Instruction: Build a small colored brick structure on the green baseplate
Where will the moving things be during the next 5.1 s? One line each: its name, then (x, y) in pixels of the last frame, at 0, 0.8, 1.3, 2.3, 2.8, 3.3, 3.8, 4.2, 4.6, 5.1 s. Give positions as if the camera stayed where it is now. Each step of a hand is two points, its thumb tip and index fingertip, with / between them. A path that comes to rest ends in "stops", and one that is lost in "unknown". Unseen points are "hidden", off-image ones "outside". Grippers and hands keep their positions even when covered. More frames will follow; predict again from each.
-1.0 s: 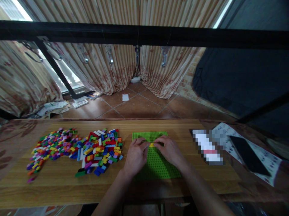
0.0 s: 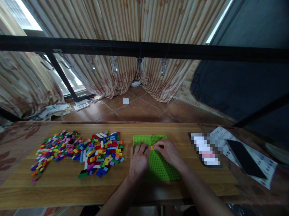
left hand: (146, 155)/(151, 148) (143, 150)/(148, 145) (144, 150)/(148, 146) (145, 150)/(149, 145) (146, 154)/(150, 147) (147, 154)/(152, 148) (140, 148)/(145, 141) (143, 148)/(147, 143) (143, 150)/(148, 145) (144, 151)/(148, 144)
right hand: (155, 147)/(153, 148) (156, 152)/(152, 149) (154, 148)/(153, 148) (152, 148)/(151, 149) (152, 148)/(151, 149) (152, 148)/(152, 149) (156, 148)/(154, 144) (152, 147)/(150, 145) stops

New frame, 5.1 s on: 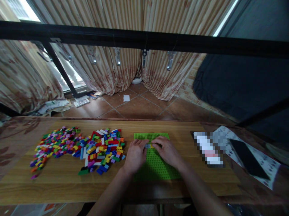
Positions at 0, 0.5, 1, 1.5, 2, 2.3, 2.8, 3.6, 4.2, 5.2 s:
left hand: (145, 149)/(150, 142) (141, 147)/(146, 140) (143, 144)/(146, 142) (142, 145)/(146, 145) (142, 144)/(146, 147) (140, 143)/(145, 142) (146, 147)/(148, 146) (147, 147)/(149, 145) (152, 152)/(154, 145) (161, 163)/(155, 146)
right hand: (153, 145)/(150, 145) (149, 147)/(147, 147) (149, 147)/(147, 148) (148, 147)/(148, 149) (148, 147)/(146, 148) (153, 146)/(151, 139) (154, 147)/(152, 146) (155, 148)/(154, 145) (155, 146)/(153, 146) (159, 145)/(155, 149)

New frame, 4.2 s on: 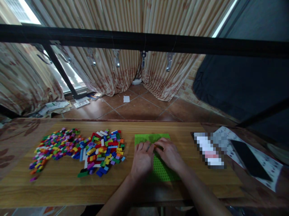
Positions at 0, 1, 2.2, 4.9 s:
left hand: (152, 153)/(154, 146) (161, 165)/(155, 147) (146, 149)/(148, 146) (142, 148)/(144, 148)

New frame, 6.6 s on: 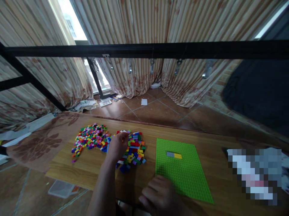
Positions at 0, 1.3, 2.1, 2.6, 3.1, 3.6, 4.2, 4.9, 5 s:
blue brick: hidden hidden hidden hidden (158, 154) (149, 153) stops
left hand: (128, 137)/(131, 136) (138, 139)/(140, 138) (110, 137)/(110, 136) (115, 135)/(116, 130) (155, 151)/(161, 149) (145, 151)/(152, 147) (117, 130)/(117, 129) (114, 128)/(115, 125) (120, 127)/(121, 123)
right hand: (141, 195)/(147, 201) (145, 193)/(149, 198) (143, 193)/(148, 199) (144, 190)/(150, 197) (159, 168)/(162, 178) (159, 168)/(161, 177) (157, 170)/(157, 176) (159, 168)/(160, 175) (161, 167)/(161, 174)

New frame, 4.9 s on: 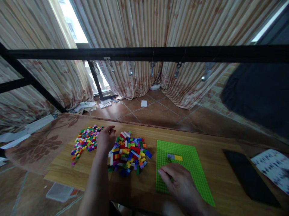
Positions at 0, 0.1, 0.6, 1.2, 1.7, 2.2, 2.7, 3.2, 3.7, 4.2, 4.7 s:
long red brick: hidden (119, 134) (176, 152) (183, 160) (177, 159) stops
left hand: (114, 130)/(116, 127) (121, 129)/(121, 125) (174, 147)/(176, 146) (165, 153)/(168, 149) (166, 156)/(170, 152) (167, 157)/(171, 152) (166, 158)/(170, 151) (168, 161)/(171, 152) (169, 161)/(171, 152) (170, 159)/(171, 152) (171, 159)/(170, 151)
right hand: (160, 170)/(161, 177) (162, 169)/(162, 176) (174, 157)/(171, 155) (186, 163)/(184, 163) (179, 161)/(178, 161) (183, 163)/(182, 161) (184, 165)/(183, 163) (183, 163)/(183, 164) (183, 162)/(183, 164) (182, 160)/(183, 164) (187, 158)/(186, 161)

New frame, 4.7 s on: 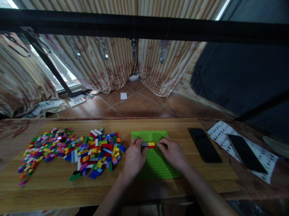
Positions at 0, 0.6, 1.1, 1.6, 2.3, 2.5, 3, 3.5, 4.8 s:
left hand: (145, 148)/(144, 141) (140, 147)/(143, 141) (144, 146)/(143, 140) (144, 146)/(143, 141) (125, 139)/(128, 136) (117, 140)/(120, 137) (113, 141)/(119, 138) (111, 139)/(116, 136) (105, 146)/(107, 145)
right hand: (158, 144)/(158, 147) (155, 145)/(157, 146) (155, 144)/(156, 147) (154, 145)/(156, 147) (150, 144)/(148, 142) (148, 148)/(146, 145) (148, 148)/(145, 145) (153, 138)/(151, 138) (150, 142)/(148, 143)

